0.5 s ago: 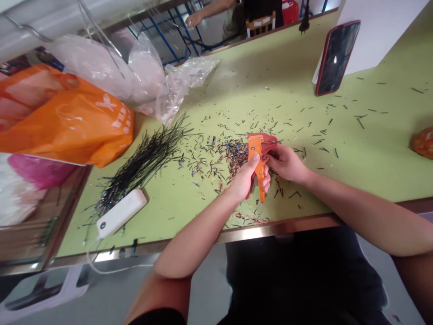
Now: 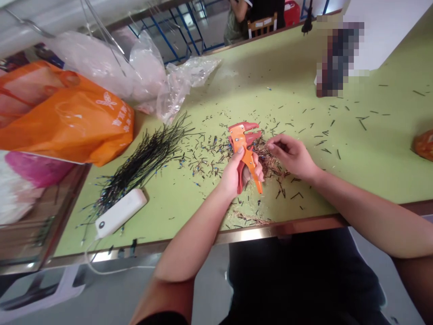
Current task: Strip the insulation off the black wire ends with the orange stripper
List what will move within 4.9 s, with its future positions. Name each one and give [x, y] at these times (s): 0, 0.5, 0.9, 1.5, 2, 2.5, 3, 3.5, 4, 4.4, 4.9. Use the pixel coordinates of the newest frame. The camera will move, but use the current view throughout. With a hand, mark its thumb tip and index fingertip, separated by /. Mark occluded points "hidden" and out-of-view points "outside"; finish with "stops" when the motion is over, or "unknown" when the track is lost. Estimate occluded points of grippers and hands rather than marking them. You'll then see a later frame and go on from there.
orange and red wire stripper: [244, 151] [249, 152] [252, 153] [245, 151] [247, 152] [237, 151] [227, 148] [247, 152] [247, 154] stops
thin black wire: [272, 143] [269, 146] [271, 147] [267, 153] [267, 153] [267, 154] [271, 148] [267, 152] [263, 161] [262, 162] [262, 165]
left hand: [245, 144]/[255, 163] [261, 158]/[263, 163] [264, 164]/[266, 165] [261, 156]/[265, 157] [265, 164]/[265, 163] [260, 159]/[258, 160] [251, 153]/[248, 155] [262, 164]/[261, 159] [265, 166]/[260, 167] [262, 167]/[257, 171] [259, 170]/[255, 175]
right hand: [267, 146]/[267, 149] [268, 150]/[267, 152] [268, 150]/[272, 151] [264, 158]/[266, 158] [264, 158]/[266, 158] [263, 159]/[267, 160] [268, 151]/[266, 155] [267, 156]/[268, 157] [263, 165]/[267, 168] [264, 167]/[268, 170] [266, 170]/[269, 174]

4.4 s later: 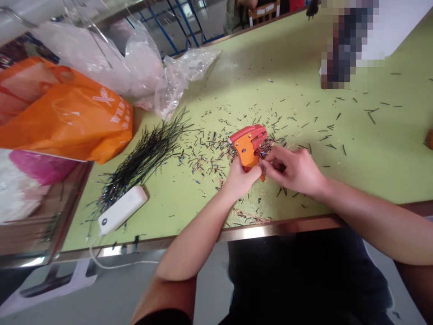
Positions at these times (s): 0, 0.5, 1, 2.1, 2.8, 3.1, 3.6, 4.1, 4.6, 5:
orange and red wire stripper: [248, 151] [250, 151] [241, 148] [240, 147] [212, 134] [231, 141] [203, 128] [189, 125] [216, 136] [217, 135]
thin black wire: [262, 159] [263, 162] [265, 157] [285, 128] [280, 126] [279, 128] [284, 125] [289, 118] [282, 128] [282, 126]
left hand: [263, 164]/[258, 167] [260, 166]/[256, 172] [257, 159]/[253, 166] [236, 153]/[236, 147] [232, 139]/[235, 141] [248, 151]/[249, 156] [220, 127]/[223, 137] [210, 129]/[213, 133] [236, 148]/[234, 148] [238, 150]/[232, 145]
right hand: [265, 163]/[269, 167] [267, 167]/[270, 171] [264, 162]/[269, 165] [282, 128]/[282, 138] [279, 129]/[276, 133] [278, 132]/[276, 137] [283, 127]/[279, 136] [289, 120]/[285, 129] [282, 131]/[278, 139] [283, 129]/[278, 137]

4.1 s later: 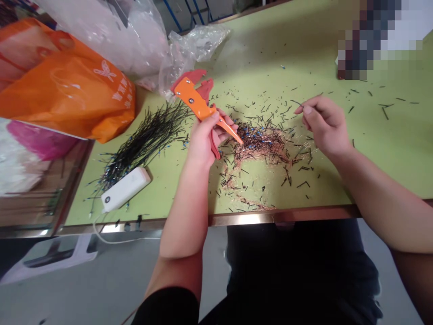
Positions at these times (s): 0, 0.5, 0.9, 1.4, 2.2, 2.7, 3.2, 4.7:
orange and red wire stripper: [199, 106] [226, 120] [225, 119] [256, 137] [256, 139] [255, 138] [257, 138] [258, 142]
thin black wire: [303, 106] [295, 116] [296, 114] [290, 118] [285, 123] stops
left hand: [220, 111]/[222, 117] [245, 134]/[243, 134] [246, 137]/[240, 132] [265, 159]/[265, 153] [270, 151]/[265, 155] [270, 149]/[263, 157] [276, 149]/[265, 154] [276, 156]/[269, 158]
right hand: [303, 107]/[297, 118] [296, 118]/[289, 128] [297, 116]/[289, 126] [291, 120]/[286, 129] [287, 126]/[287, 136] [286, 126]/[288, 135] [289, 122]/[288, 133] [290, 124]/[287, 133]

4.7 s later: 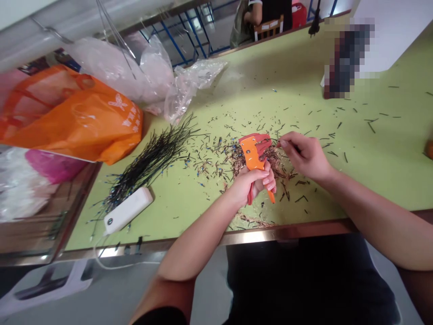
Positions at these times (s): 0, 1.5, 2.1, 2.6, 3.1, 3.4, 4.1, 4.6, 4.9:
orange and red wire stripper: [254, 160] [245, 157] [254, 163] [251, 163] [251, 162] [250, 161] [249, 157] [252, 161] [253, 161]
thin black wire: [279, 141] [284, 137] [274, 152] [270, 156] [269, 155] [269, 154] [279, 141] stops
left hand: [270, 173]/[264, 175] [255, 162]/[259, 166] [260, 173]/[265, 177] [270, 172]/[264, 178] [272, 170]/[262, 175] [273, 167]/[259, 177] [262, 166]/[262, 171] [272, 169]/[261, 179] [270, 168]/[261, 177]
right hand: [282, 142]/[280, 150] [285, 138]/[281, 146] [271, 155]/[271, 164] [268, 160]/[269, 167] [266, 159]/[268, 167] [266, 160]/[269, 169] [281, 144]/[280, 151] [279, 148]/[279, 154] [281, 149]/[281, 154]

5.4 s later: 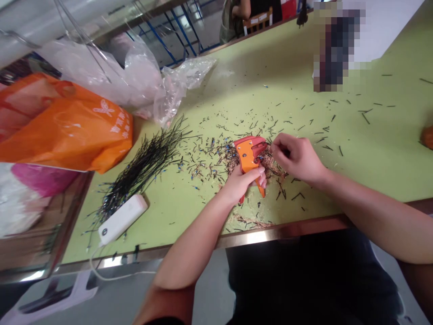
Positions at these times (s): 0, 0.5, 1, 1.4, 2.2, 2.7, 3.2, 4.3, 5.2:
orange and red wire stripper: [248, 161] [248, 160] [246, 160] [219, 152] [248, 163] [248, 162] [244, 163] [241, 160] [247, 165]
thin black wire: [272, 144] [272, 144] [273, 138] [274, 137] [275, 137] [272, 142] [270, 144] [269, 148] [266, 153]
left hand: [267, 168]/[258, 179] [269, 167]/[255, 182] [263, 163]/[255, 179] [223, 150]/[225, 167] [258, 169]/[262, 176] [259, 170]/[263, 177] [266, 168]/[257, 182] [246, 161]/[255, 174] [240, 154]/[258, 181]
right hand: [274, 150]/[278, 156] [275, 148]/[276, 154] [272, 140]/[275, 150] [296, 119]/[293, 134] [278, 137]/[274, 146] [273, 142]/[274, 152] [270, 147]/[271, 154] [267, 150]/[267, 159] [261, 158]/[261, 165]

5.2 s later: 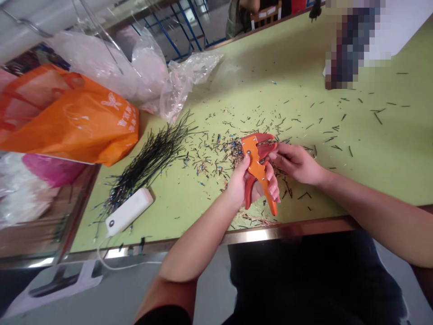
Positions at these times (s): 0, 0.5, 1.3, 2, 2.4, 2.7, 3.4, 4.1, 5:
thin black wire: [274, 151] [272, 152] [272, 151] [279, 138] [278, 140] [278, 143] [278, 143] [280, 143] [277, 149]
left hand: [249, 152]/[265, 180] [252, 151]/[263, 182] [248, 147]/[256, 180] [254, 153]/[264, 174] [260, 154]/[266, 175] [262, 155]/[264, 177] [265, 156]/[263, 179] [253, 149]/[261, 180] [237, 145]/[263, 177]
right hand: [269, 156]/[268, 164] [268, 159]/[268, 166] [267, 156]/[268, 164] [281, 140]/[279, 146] [278, 144]/[279, 151] [278, 146]/[281, 153] [277, 146]/[280, 154] [277, 142]/[281, 153] [274, 152]/[273, 161]

